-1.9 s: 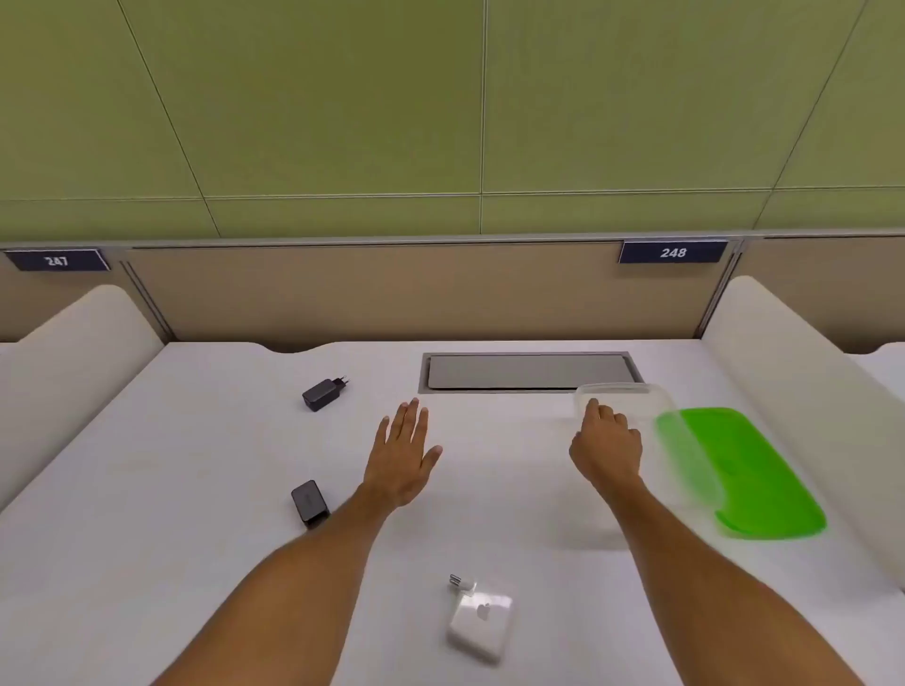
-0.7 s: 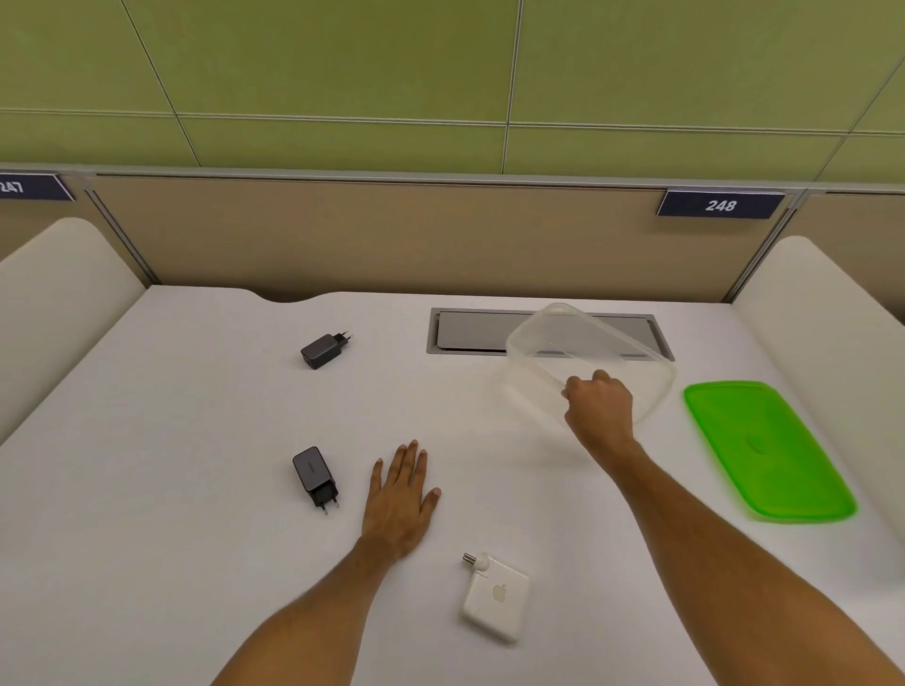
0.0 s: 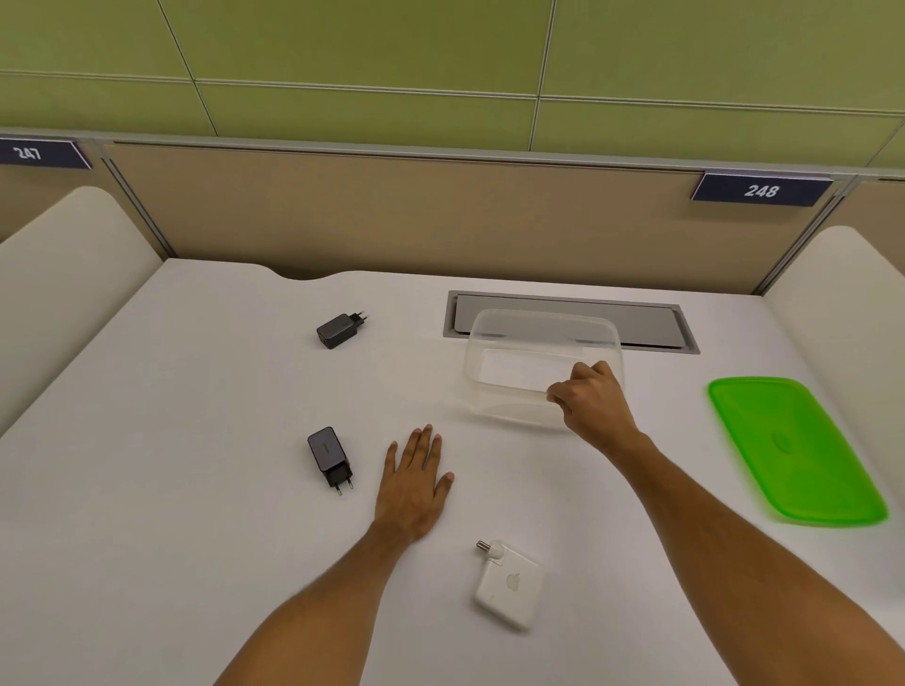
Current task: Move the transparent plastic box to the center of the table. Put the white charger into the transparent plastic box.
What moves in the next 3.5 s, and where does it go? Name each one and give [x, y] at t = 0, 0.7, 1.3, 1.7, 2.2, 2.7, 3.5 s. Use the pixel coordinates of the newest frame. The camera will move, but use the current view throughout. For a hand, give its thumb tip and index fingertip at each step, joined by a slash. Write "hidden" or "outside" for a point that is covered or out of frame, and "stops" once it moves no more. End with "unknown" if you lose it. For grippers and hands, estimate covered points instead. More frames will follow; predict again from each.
white charger: [509, 586] [509, 586] [509, 586] [501, 582] [514, 473] [553, 362] hidden
right hand: [574, 403]/[560, 403] [548, 432]/[539, 410] [487, 594]/[489, 516] [493, 621]/[482, 538] [505, 502]/[502, 431] [536, 374]/[551, 328] [556, 403]/[565, 377]

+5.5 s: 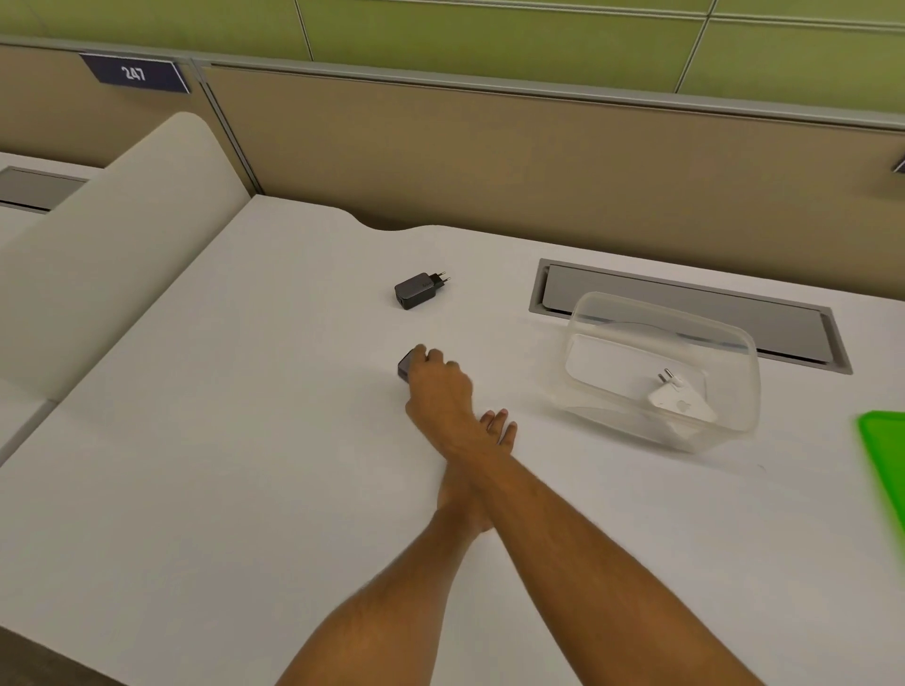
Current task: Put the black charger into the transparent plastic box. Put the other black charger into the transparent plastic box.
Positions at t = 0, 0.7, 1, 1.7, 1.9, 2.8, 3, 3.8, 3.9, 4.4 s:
black charger: [412, 365] [617, 332] [611, 349] [618, 365] stops
black charger: [417, 290] [417, 290] [417, 290] [417, 290] [417, 290] [417, 290] [417, 290] [429, 285] [430, 286] [512, 280]
right hand: [427, 390]/[427, 349] [633, 349]/[631, 324] [628, 361]/[617, 332] [623, 348]/[618, 320] [599, 344]/[587, 317] [537, 484]/[557, 439] stops

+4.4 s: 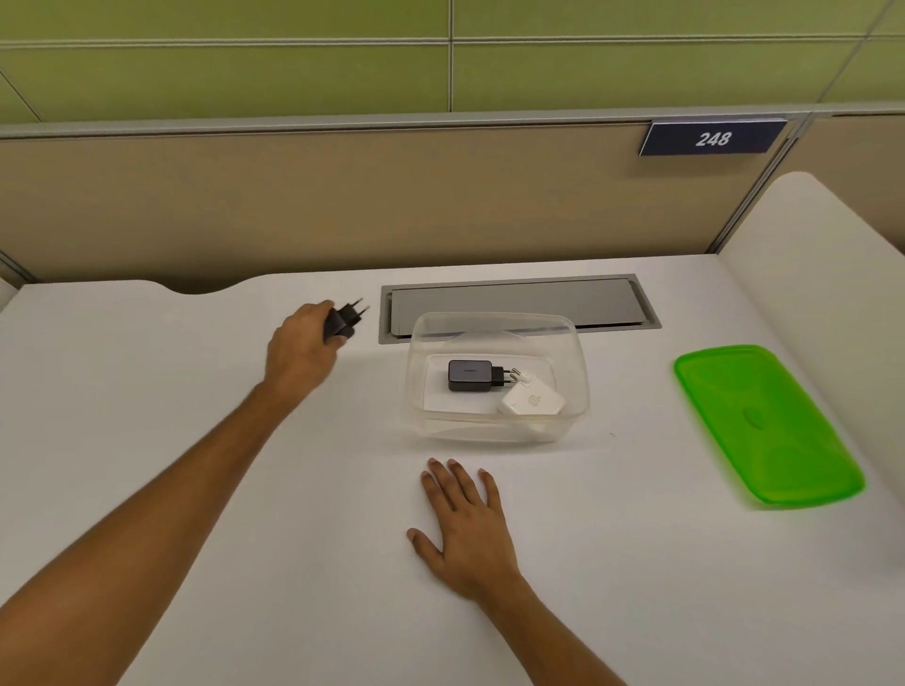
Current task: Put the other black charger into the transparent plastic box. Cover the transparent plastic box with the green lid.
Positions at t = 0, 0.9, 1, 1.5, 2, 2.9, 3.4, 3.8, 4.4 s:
black charger: [339, 321] [468, 403] [468, 404] [458, 417] stops
green lid: [765, 424] [765, 424] [765, 424] [765, 424] [765, 424] [768, 423] [772, 390] [689, 282] [526, 311]
left hand: [340, 335]/[329, 318] [454, 398]/[465, 392] [455, 401]/[464, 394] [467, 379]/[462, 358] [383, 470]/[366, 444] [406, 491]/[382, 465] [400, 482]/[379, 457] [406, 392]/[384, 360] [418, 302]/[426, 287]
right hand: [413, 526]/[429, 476] [413, 524]/[429, 473] [413, 524]/[428, 473] [415, 526]/[429, 474] [524, 510]/[521, 487] [744, 492]/[755, 486] [794, 425]/[798, 421] [777, 305]/[770, 298] [629, 234]/[626, 216]

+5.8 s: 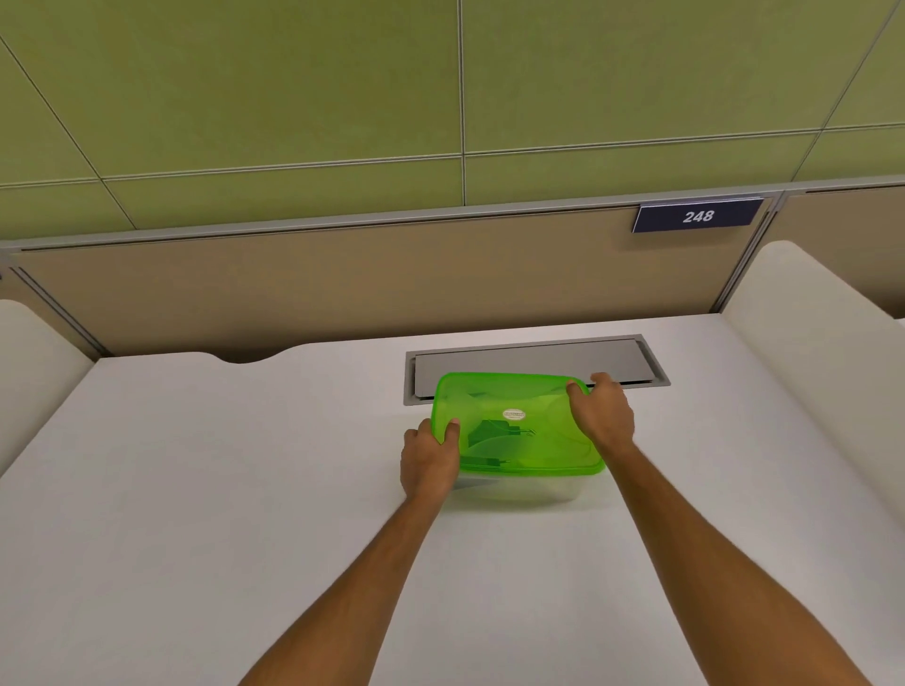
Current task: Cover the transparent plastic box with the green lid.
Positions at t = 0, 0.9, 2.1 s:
left hand: [450, 419]/[439, 430] [442, 411]/[429, 428] [440, 374]/[430, 389]
right hand: [574, 382]/[593, 381] [569, 404]/[589, 425] [566, 403]/[586, 412]

